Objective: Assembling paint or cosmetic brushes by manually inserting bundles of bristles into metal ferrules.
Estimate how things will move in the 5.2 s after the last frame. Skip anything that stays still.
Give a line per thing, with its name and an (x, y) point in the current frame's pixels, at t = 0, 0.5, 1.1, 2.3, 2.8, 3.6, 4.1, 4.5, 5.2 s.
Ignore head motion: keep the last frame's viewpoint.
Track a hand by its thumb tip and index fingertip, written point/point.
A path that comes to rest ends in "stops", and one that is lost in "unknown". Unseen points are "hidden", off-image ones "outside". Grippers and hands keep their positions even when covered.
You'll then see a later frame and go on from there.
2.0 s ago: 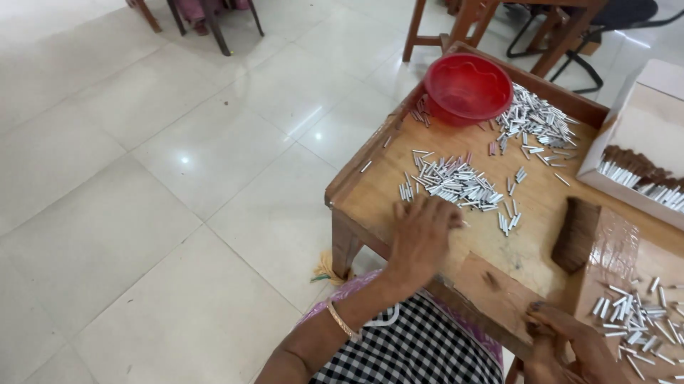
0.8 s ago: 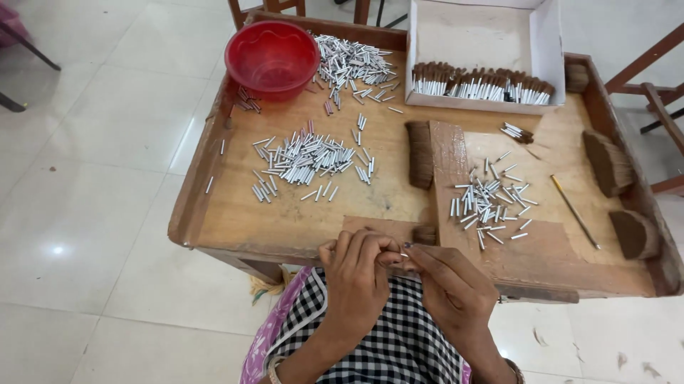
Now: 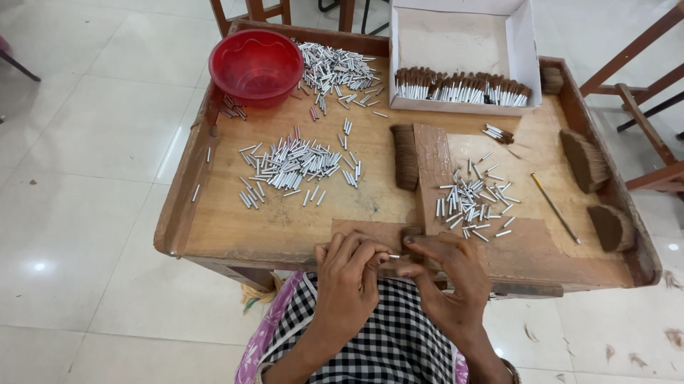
silver metal ferrule: (393, 256) (401, 274) hidden hidden hidden hidden hidden hidden hidden
silver metal ferrule: (321, 197) (321, 197) (321, 197) (321, 197) (354, 221) (403, 260) (396, 258) (385, 268) (344, 254)
small tuft of brown bristles: hidden hidden hidden (416, 262) (402, 254) (411, 260) (401, 259) (390, 269) (348, 255)
left hand: (372, 261)/(382, 256) (390, 269)/(396, 268) (409, 255)/(405, 221) (413, 263)/(410, 256) (337, 230)/(339, 221) (386, 259)/(390, 256) (389, 255)/(384, 252) (375, 274)/(380, 263) (333, 251)/(334, 252)
right hand: (412, 261)/(415, 245) (424, 275)/(416, 268) (421, 243)/(422, 238) (441, 261)/(430, 251) (422, 258)/(411, 250) (431, 266)/(419, 253) (415, 263)/(406, 250) (405, 266)/(395, 264) (368, 256)/(350, 245)

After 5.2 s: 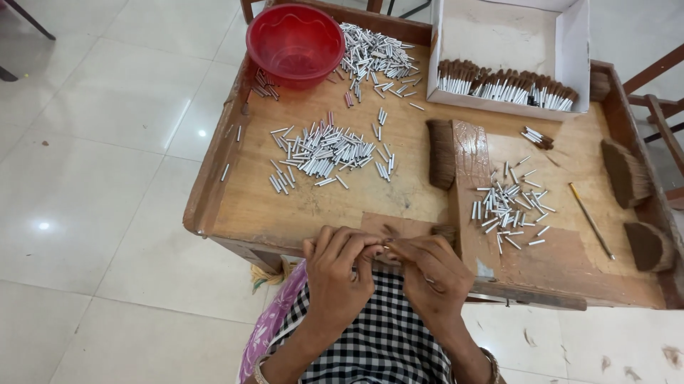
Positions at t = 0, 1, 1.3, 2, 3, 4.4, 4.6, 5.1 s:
silver metal ferrule: (326, 181) (326, 181) (326, 181) (326, 181) (331, 186) (421, 263) (420, 262) (407, 257)
small tuft of brown bristles: hidden hidden hidden (471, 253) (427, 258) (441, 265) (437, 265) (415, 261)
left hand: (374, 243)/(376, 244) (446, 273)/(442, 232) (444, 252)/(448, 228) (461, 254)/(457, 248) (321, 190)/(320, 185) (422, 258)/(419, 257) (423, 259)/(418, 258) (402, 262)/(402, 254)
right hand: (409, 252)/(395, 239) (473, 251)/(483, 244) (457, 246)/(460, 237) (477, 264)/(485, 244) (447, 262)/(435, 252) (453, 272)/(450, 256) (450, 272)/(445, 254) (429, 262)/(419, 257)

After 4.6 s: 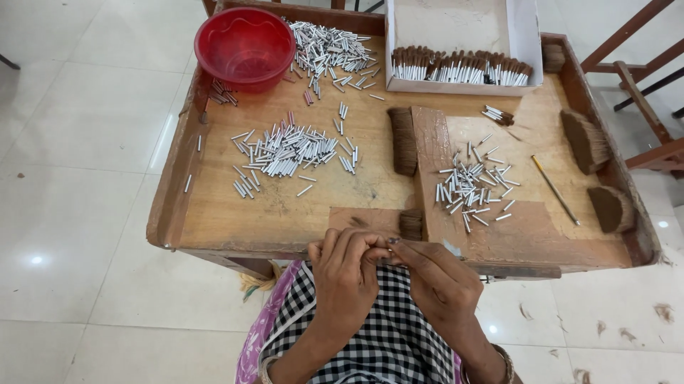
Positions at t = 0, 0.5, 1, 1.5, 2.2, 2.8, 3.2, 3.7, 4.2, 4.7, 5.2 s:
silver metal ferrule: (389, 251) (370, 251) (322, 229) (354, 243) (391, 257) (407, 262) (412, 264) hidden hidden hidden hidden
small tuft of brown bristles: (394, 252) (376, 251) hidden hidden hidden hidden (417, 265) hidden hidden hidden hidden
small tuft of brown bristles: hidden hidden hidden hidden hidden hidden hidden hidden (424, 228) (430, 249) (395, 250)
left hand: (382, 248)/(377, 248) (364, 254)/(363, 246) (316, 232)/(315, 227) (344, 242)/(345, 243) (384, 250)/(384, 255) (392, 255)/(394, 262) (400, 260)/(404, 264) (403, 237)/(399, 203) (411, 221)/(412, 207) (423, 246)/(418, 244) (382, 247)/(380, 241)
right hand: (409, 257)/(399, 240) (391, 250)/(379, 247) (357, 237)/(363, 211) (378, 245)/(369, 225) (406, 259)/(401, 252) (419, 265)/(419, 250) (436, 263)/(425, 266) (415, 224)/(417, 220) (432, 234)/(436, 225) (438, 252)/(434, 239) (414, 249)/(401, 242)

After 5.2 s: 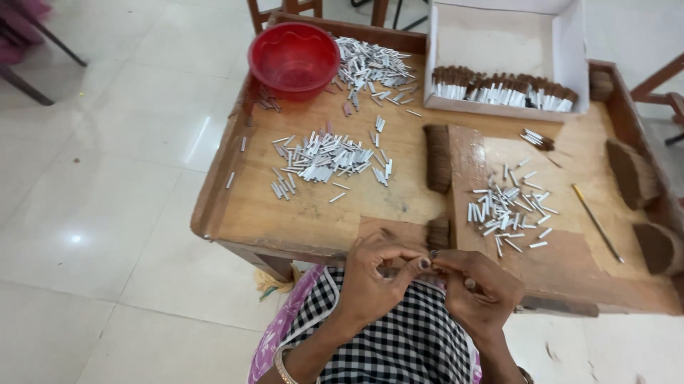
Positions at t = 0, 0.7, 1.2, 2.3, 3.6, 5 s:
silver metal ferrule: (337, 197) (418, 260) (420, 260) hidden hidden hidden
silver metal ferrule: (340, 186) (340, 186) (340, 186) (340, 186) (340, 186) (426, 262)
small tuft of brown bristles: hidden hidden hidden hidden (460, 265) (441, 263)
left hand: (418, 257)/(416, 252) (408, 257)/(406, 259) (411, 252)/(410, 257) (435, 267)/(428, 228) (452, 262)/(448, 259) (413, 260)/(420, 256)
right hand: (450, 264)/(438, 255) (439, 262)/(434, 258) (445, 266)/(439, 249) (470, 252)/(478, 237) (483, 269)/(473, 259) (459, 264)/(451, 257)

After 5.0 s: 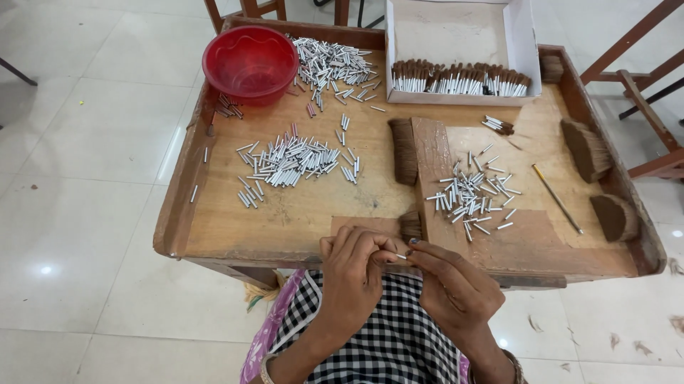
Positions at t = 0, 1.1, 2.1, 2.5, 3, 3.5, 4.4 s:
silver metal ferrule: (401, 256) (405, 270) hidden hidden hidden hidden hidden
small tuft of brown bristles: hidden hidden (426, 233) (427, 254) (411, 262) (381, 259) (408, 263)
left hand: (383, 256)/(389, 252) (392, 262)/(393, 267) (411, 239)/(409, 226) (420, 249)/(415, 246) (406, 261)/(406, 260) (220, 217)/(226, 202) (379, 262)/(384, 254)
right hand: (428, 255)/(418, 250) (427, 269)/(417, 268) (428, 243)/(433, 234) (434, 257)/(443, 231) (432, 262)/(422, 253) (399, 256)/(384, 248) (423, 259)/(416, 256)

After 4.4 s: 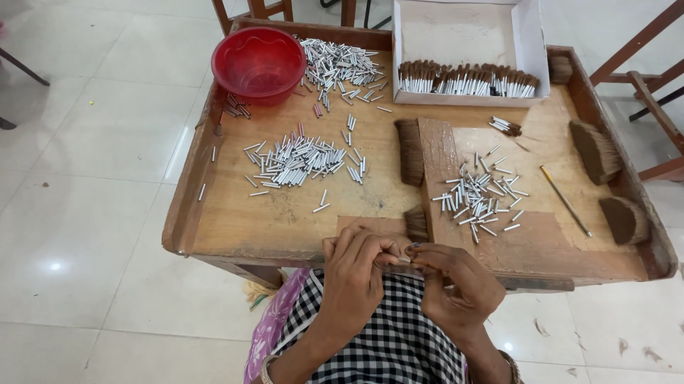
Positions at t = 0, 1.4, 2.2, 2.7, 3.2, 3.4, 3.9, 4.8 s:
silver metal ferrule: (404, 259) (457, 234) hidden hidden hidden hidden hidden hidden
silver metal ferrule: (321, 208) (321, 208) (321, 208) (321, 208) (321, 208) (321, 208) (402, 264) (395, 260)
small tuft of brown bristles: hidden hidden (427, 233) (433, 252) (406, 260) (396, 250) (406, 262) (399, 259)
left hand: (384, 259)/(389, 250) (412, 264)/(406, 235) (416, 237)/(414, 224) (427, 251)/(424, 248) (402, 260)/(398, 255) (327, 218)/(321, 207) (388, 259)/(385, 261) (385, 252)/(382, 251)
right hand: (428, 256)/(421, 253) (469, 249)/(471, 236) (430, 240)/(434, 230) (437, 260)/(437, 243) (424, 260)/(413, 253) (417, 251)/(402, 244) (418, 262)/(413, 258) (416, 265)/(404, 247)

